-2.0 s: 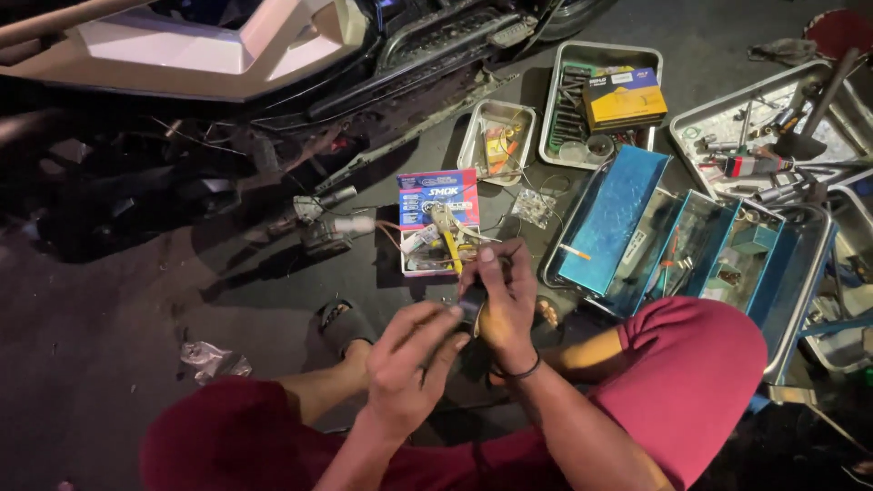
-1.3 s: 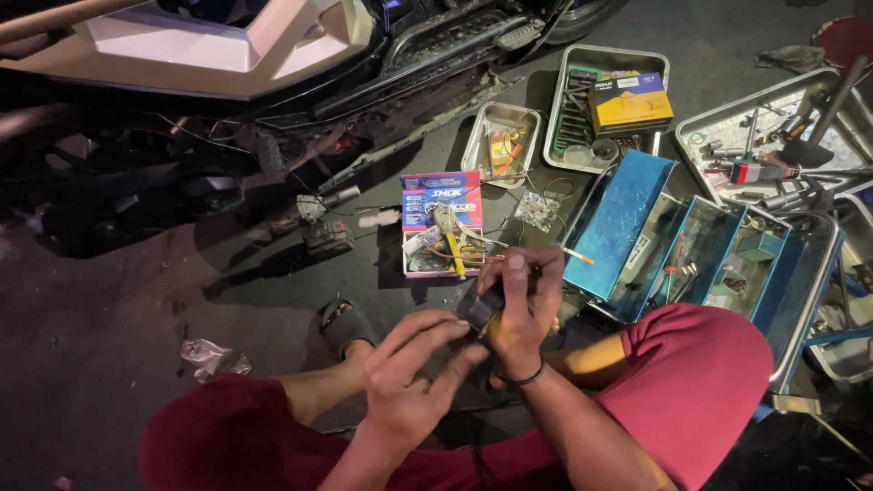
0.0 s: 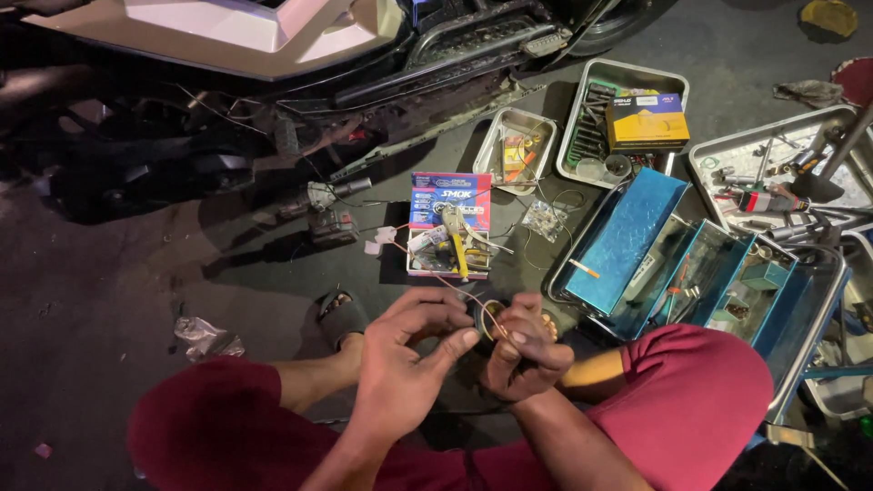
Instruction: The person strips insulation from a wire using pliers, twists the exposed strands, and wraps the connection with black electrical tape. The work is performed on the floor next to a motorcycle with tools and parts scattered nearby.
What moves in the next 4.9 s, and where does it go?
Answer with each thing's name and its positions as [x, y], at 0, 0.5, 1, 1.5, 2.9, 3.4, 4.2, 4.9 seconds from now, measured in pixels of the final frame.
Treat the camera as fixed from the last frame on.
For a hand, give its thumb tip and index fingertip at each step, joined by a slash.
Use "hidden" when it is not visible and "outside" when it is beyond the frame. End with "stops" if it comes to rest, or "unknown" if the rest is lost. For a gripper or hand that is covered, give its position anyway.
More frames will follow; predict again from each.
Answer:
black electrical tape roll: [488, 321] [496, 326] [500, 331] [500, 329] [519, 334] [524, 332] [527, 326] [517, 312]
thin wire with white connectors: [450, 285] [450, 287] [450, 292] [456, 288] [480, 290] [486, 285] [493, 282] [492, 274]
left hand: [474, 333]/[471, 328] [483, 340]/[480, 339] [487, 347]/[482, 343] [485, 349]/[474, 324] [501, 348]/[496, 340] [492, 344]/[500, 344] [501, 340]/[503, 344] [499, 330]/[498, 321]
right hand: [509, 346]/[526, 346] [528, 337]/[511, 342] [525, 351]/[512, 353] [534, 343]/[512, 343] [562, 359]/[575, 361] [570, 356]/[589, 364] [571, 354]/[578, 363] [558, 339]/[558, 335]

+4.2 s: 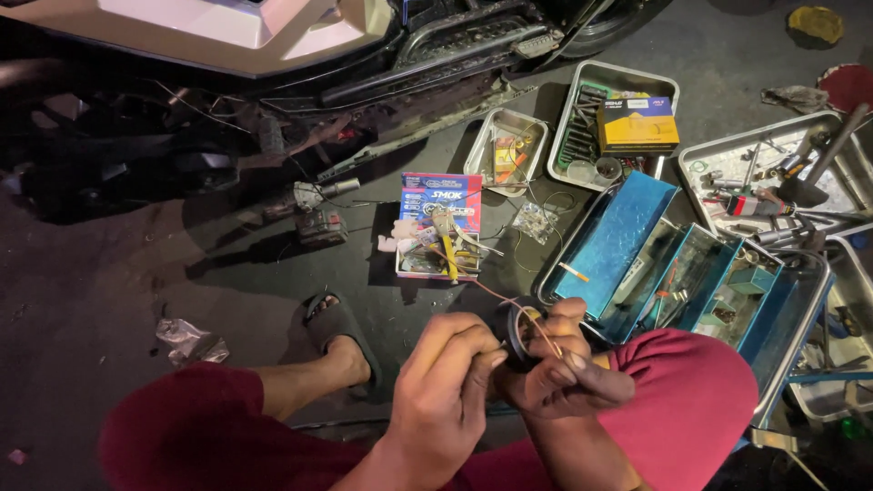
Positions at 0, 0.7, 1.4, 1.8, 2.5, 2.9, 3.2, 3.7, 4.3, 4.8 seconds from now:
black electrical tape roll: [517, 333] [507, 319] [504, 313] [477, 293] [422, 303] [441, 312] [439, 311] [446, 297] [441, 312] [446, 322]
thin wire with white connectors: [483, 286] [482, 279] [483, 272] [462, 249] [399, 294] [406, 292] [399, 297] [407, 298] [386, 316] [394, 323]
left hand: [490, 349]/[492, 352] [488, 338]/[488, 328] [496, 337]/[483, 315] [449, 309]/[458, 304] [429, 298]/[428, 303] [445, 304]/[452, 305] [443, 304]/[450, 303] [441, 309]/[453, 297] [446, 318]/[446, 314] [452, 350]/[455, 310]
right hand: [561, 361]/[569, 370] [548, 345]/[548, 341] [549, 338]/[556, 348] [520, 286]/[522, 289] [475, 297]/[472, 292] [473, 296]/[466, 296] [470, 300]/[465, 302] [471, 305]/[472, 309] [468, 315]/[468, 313] [464, 309]/[467, 311]

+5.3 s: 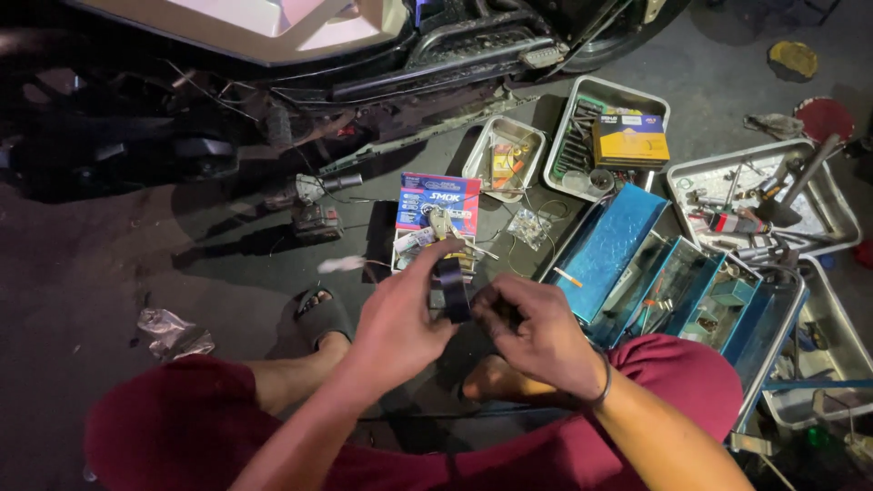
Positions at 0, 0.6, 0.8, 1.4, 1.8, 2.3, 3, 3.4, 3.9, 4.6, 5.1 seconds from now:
black electrical tape roll: [453, 289] [463, 273] [474, 328] [471, 306] [480, 272] [499, 325] [481, 296] [488, 306] [490, 280] [489, 294] [479, 365]
thin wire with white connectors: [416, 291] [413, 292] [428, 297] [434, 286] [465, 302] [454, 288] [453, 294] [449, 279] [450, 268] [442, 299] [424, 305]
left hand: [451, 332]/[459, 244] [454, 319]/[452, 222] [488, 361]/[484, 345] [484, 344]/[488, 253] [495, 322]/[482, 239] [511, 314]/[516, 285] [489, 329]/[495, 230] [506, 338]/[499, 219] [495, 306]/[502, 242] [486, 323]/[466, 287] [390, 299]/[469, 274]
right hand: [479, 309]/[485, 312] [485, 308]/[494, 313] [491, 300]/[491, 306] [492, 302]/[506, 317] [502, 299]/[505, 312] [513, 297]/[510, 304] [498, 299]/[505, 312] [507, 292]/[510, 306] [508, 291]/[526, 310] [509, 313]/[512, 319] [502, 336]/[511, 341]

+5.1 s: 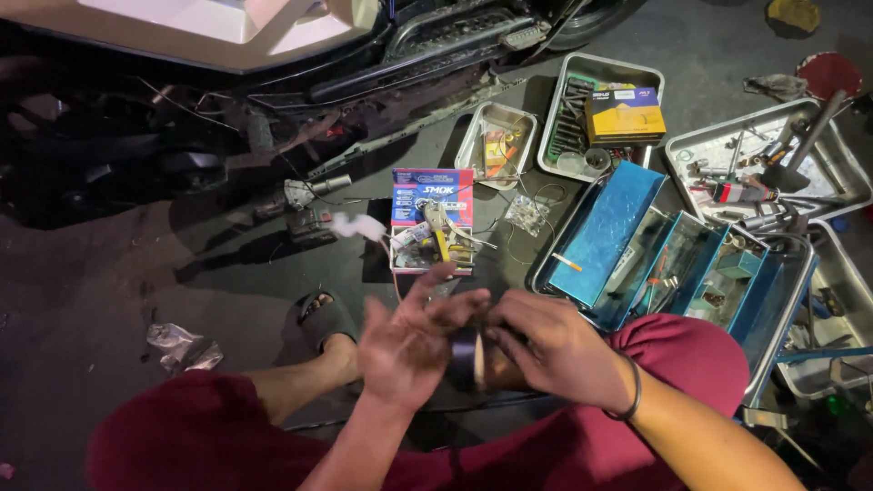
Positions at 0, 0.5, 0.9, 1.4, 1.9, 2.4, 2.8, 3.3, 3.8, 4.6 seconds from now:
black electrical tape roll: [467, 359] [475, 335] [452, 305] [454, 356] [470, 340] [458, 302] [447, 291] [488, 369] [454, 292] [422, 314]
thin wire with white connectors: [406, 303] [417, 297] [416, 323] [419, 322] [437, 313] [440, 336] [432, 357] [421, 379] [435, 345] [420, 370]
left hand: [371, 299]/[453, 267] [486, 348]/[479, 314] [452, 335]/[452, 324] [461, 349]/[437, 299] [463, 345]/[417, 347] [476, 346]/[460, 265] [460, 307]/[457, 259] [458, 359]/[489, 324] [471, 327]/[457, 249] [452, 368]/[431, 274]
right hand: [488, 329]/[497, 333] [512, 322]/[501, 310] [484, 337]/[484, 336] [490, 328]/[492, 333] [485, 332]/[482, 323] [476, 343]/[477, 335] [489, 302]/[489, 300] [486, 344]/[482, 332] [488, 321]/[490, 322] [474, 319]/[474, 309]

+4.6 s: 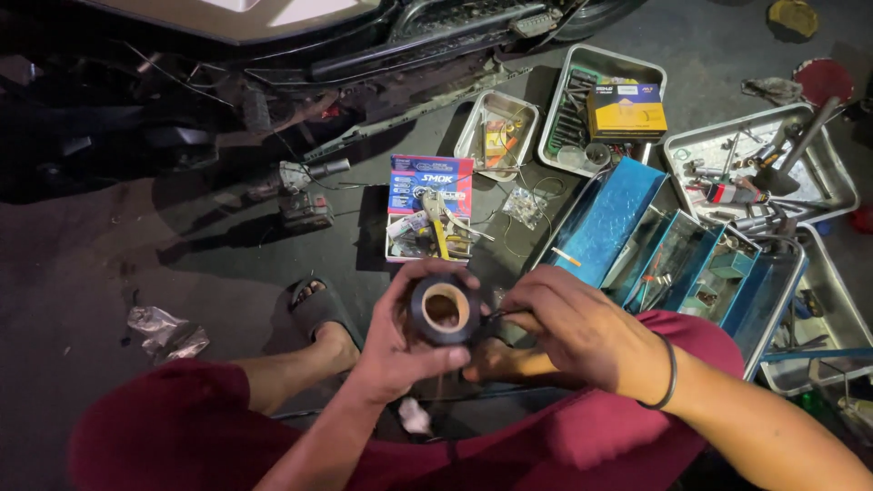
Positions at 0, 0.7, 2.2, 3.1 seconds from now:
black electrical tape roll: [443, 310] [467, 397] [484, 344] [471, 274]
thin wire with white connectors: [443, 368] [395, 383] [514, 327] [498, 314]
left hand: [475, 367]/[452, 268] [448, 412]/[433, 339] [504, 360]/[502, 309] [486, 306]/[479, 243]
right hand: [501, 317]/[500, 306] [507, 369]/[516, 329] [517, 356]/[516, 308] [517, 311]/[522, 308]

